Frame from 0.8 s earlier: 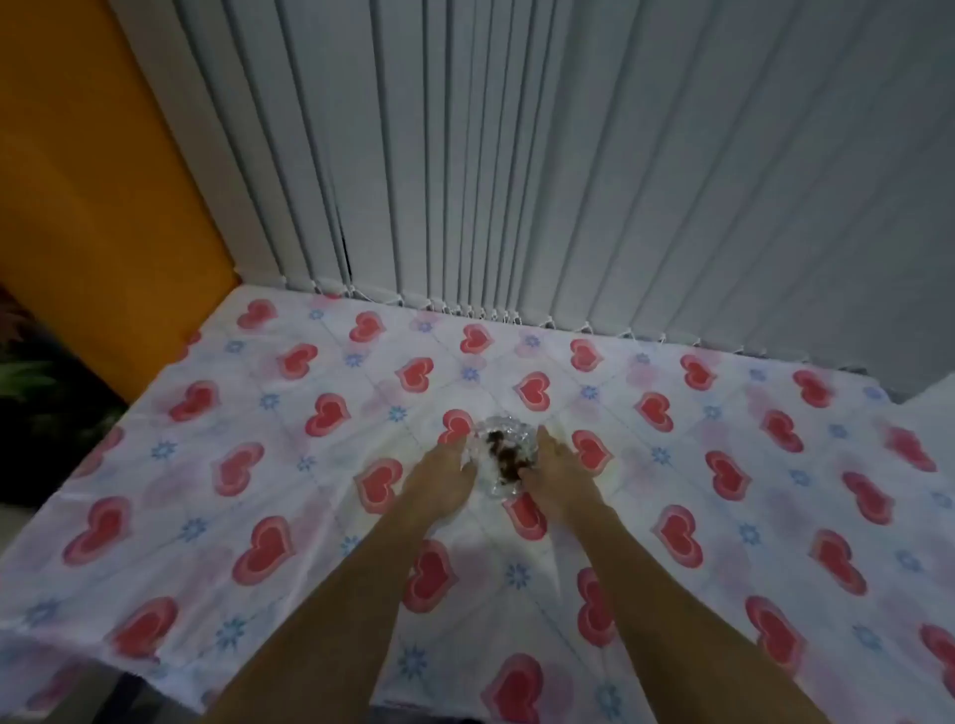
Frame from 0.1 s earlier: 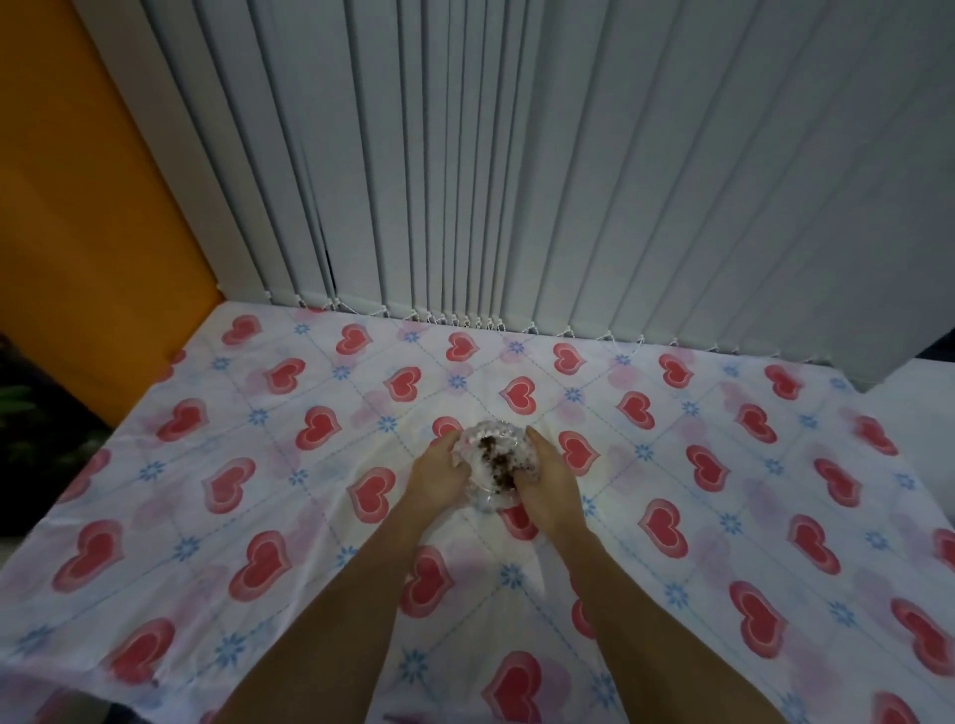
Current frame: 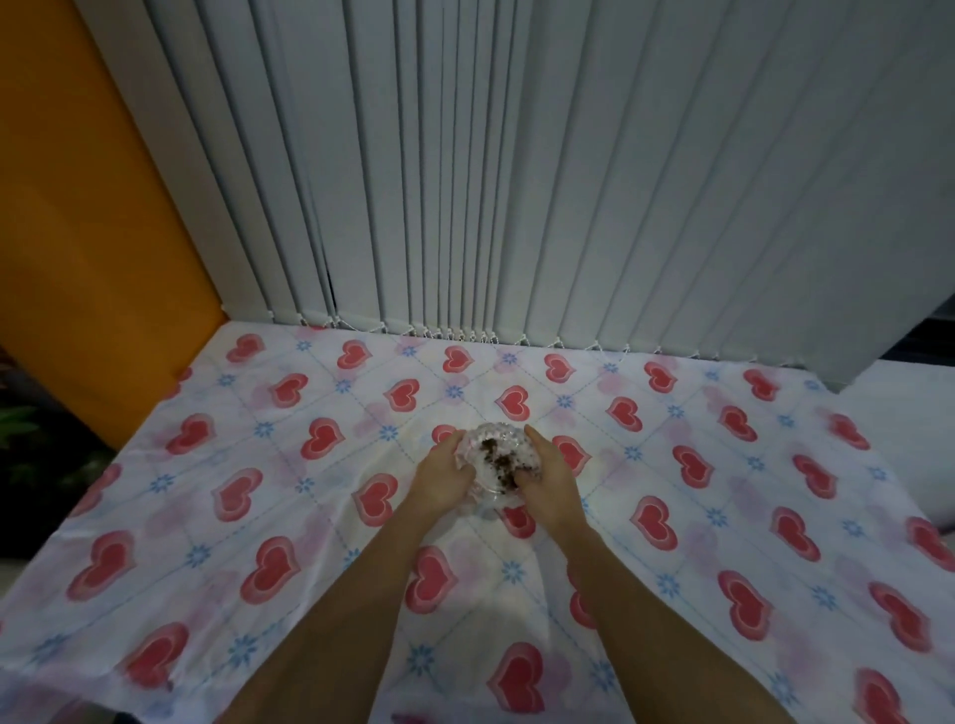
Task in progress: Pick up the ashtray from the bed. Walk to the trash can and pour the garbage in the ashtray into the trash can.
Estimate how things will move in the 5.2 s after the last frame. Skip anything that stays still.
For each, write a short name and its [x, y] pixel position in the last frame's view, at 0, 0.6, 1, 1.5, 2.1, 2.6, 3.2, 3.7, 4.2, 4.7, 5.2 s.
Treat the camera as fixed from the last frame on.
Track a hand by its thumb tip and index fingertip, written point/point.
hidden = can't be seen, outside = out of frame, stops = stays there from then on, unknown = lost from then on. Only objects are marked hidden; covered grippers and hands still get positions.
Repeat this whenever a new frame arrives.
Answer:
clear glass ashtray: [495, 464] [605, 600] outside outside outside outside outside outside outside outside outside
left hand: [467, 465]/[470, 436] [567, 588]/[582, 524] outside/[842, 663] outside outside outside outside outside outside outside outside
right hand: [519, 472]/[525, 430] [654, 596]/[661, 543] outside outside outside outside outside outside outside outside outside

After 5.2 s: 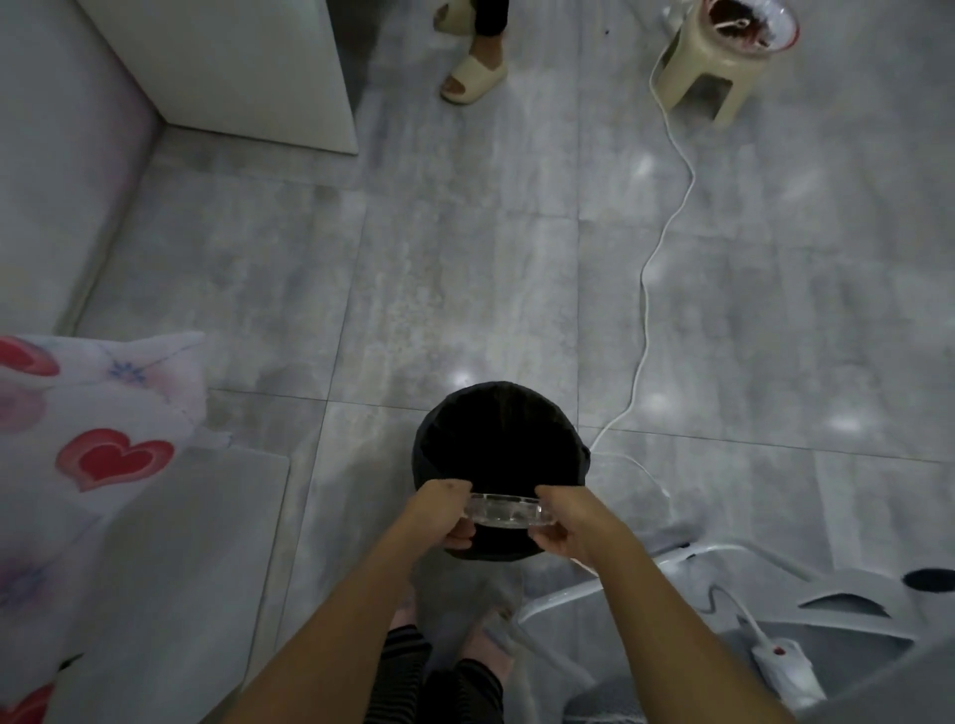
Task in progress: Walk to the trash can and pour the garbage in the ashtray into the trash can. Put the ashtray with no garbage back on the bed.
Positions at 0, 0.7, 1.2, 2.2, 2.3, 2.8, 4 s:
left hand: [464, 483]/[476, 500] [480, 471]/[484, 493] [472, 482]/[473, 458] unknown
right hand: [534, 497]/[531, 503] [546, 500]/[541, 508] [552, 476]/[538, 450] unknown

